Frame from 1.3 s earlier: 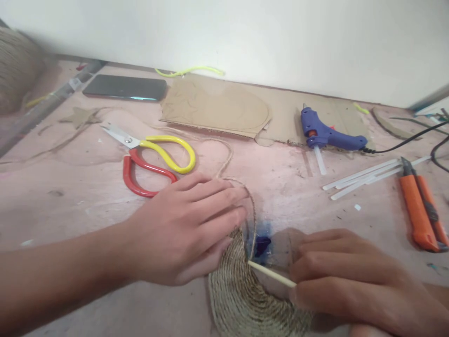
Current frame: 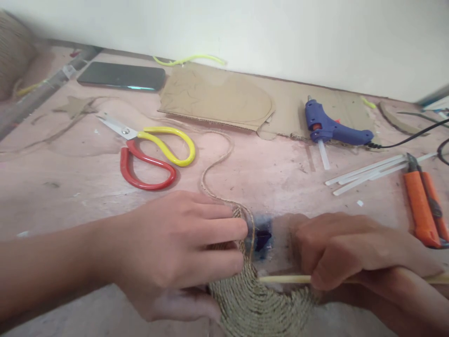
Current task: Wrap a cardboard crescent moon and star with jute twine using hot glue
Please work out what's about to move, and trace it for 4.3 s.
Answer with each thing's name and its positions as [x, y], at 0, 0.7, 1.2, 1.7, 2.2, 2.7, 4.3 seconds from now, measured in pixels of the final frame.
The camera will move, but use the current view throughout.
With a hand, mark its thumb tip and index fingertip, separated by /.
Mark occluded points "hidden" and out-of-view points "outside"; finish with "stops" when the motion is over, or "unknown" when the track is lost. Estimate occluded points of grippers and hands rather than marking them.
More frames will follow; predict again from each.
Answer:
twine-covered cardboard crescent moon: [247, 300] [245, 301] [245, 302] [246, 302] [245, 303] [243, 306] [233, 287]
thin wooden stick: [337, 280] [304, 286] [299, 277] [303, 270] [299, 269] [342, 276] [334, 244]
left hand: [244, 311]/[222, 266] [239, 308]/[224, 272] [241, 312]/[223, 275] [239, 309]/[221, 278] [238, 313]/[221, 280] [253, 288]/[253, 262] [227, 202]/[236, 221]

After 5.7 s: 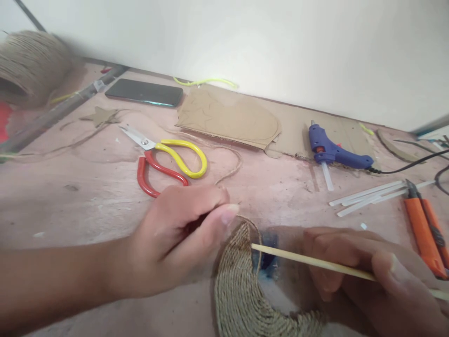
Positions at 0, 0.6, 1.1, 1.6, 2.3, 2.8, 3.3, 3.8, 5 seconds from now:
thin wooden stick: hidden [350, 260] [352, 264] [352, 261] [348, 261] [345, 267] [339, 276] [346, 272] hidden
left hand: [235, 214]/[221, 239] [250, 248]/[271, 259] [246, 249]/[259, 274] [243, 232]/[234, 246] [255, 245]/[252, 264] [242, 235]/[236, 261] [229, 211]/[201, 240] [253, 249]/[260, 261] [230, 251]/[204, 256]

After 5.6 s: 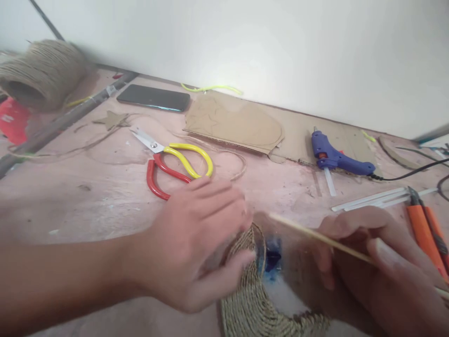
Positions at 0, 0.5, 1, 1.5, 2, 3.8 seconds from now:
twine-covered cardboard crescent moon: [250, 305] [259, 321] [266, 316] outside outside [216, 129]
thin wooden stick: [354, 254] [303, 232] [278, 221] stops
red and yellow scissors: [167, 160] [167, 160] [167, 160] [167, 160] [167, 160] [369, 237]
left hand: [250, 256]/[247, 246] outside/[242, 282] [254, 332]/[225, 282] [246, 309]/[238, 303] outside [233, 176]/[226, 173]
right hand: [364, 236]/[335, 249] [305, 222]/[283, 200] [290, 281]/[312, 302] [353, 270]/[340, 304] [224, 176]/[220, 171] [379, 249]/[327, 223]

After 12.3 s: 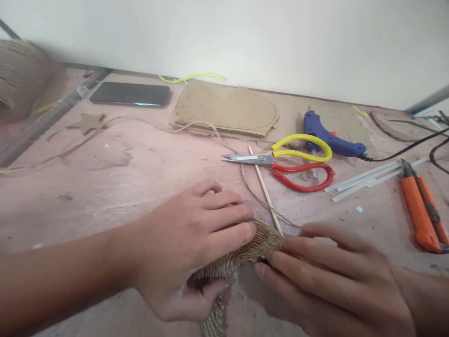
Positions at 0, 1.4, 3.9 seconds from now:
twine-covered cardboard crescent moon: [228, 259] [238, 238] [231, 172]
orange utility knife: [422, 208] [422, 208] [390, 207]
left hand: [221, 272]/[249, 247] [215, 250]/[264, 223] [241, 189]/[230, 174]
right hand: [287, 292]/[264, 287] [264, 245]/[257, 209] [363, 234]/[348, 211]

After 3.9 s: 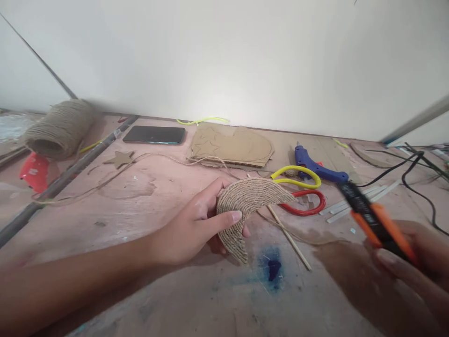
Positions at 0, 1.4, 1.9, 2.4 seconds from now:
twine-covered cardboard crescent moon: [242, 198] [207, 186] [226, 236] [228, 231]
orange utility knife: [379, 227] [319, 233] [320, 231] [313, 231]
left hand: [252, 213]/[241, 200] [237, 198]/[221, 221] [240, 209]/[235, 216] [263, 258]/[257, 244]
right hand: [360, 253]/[345, 232] [329, 244]/[308, 227] [331, 246]/[315, 228] [324, 247]/[316, 227]

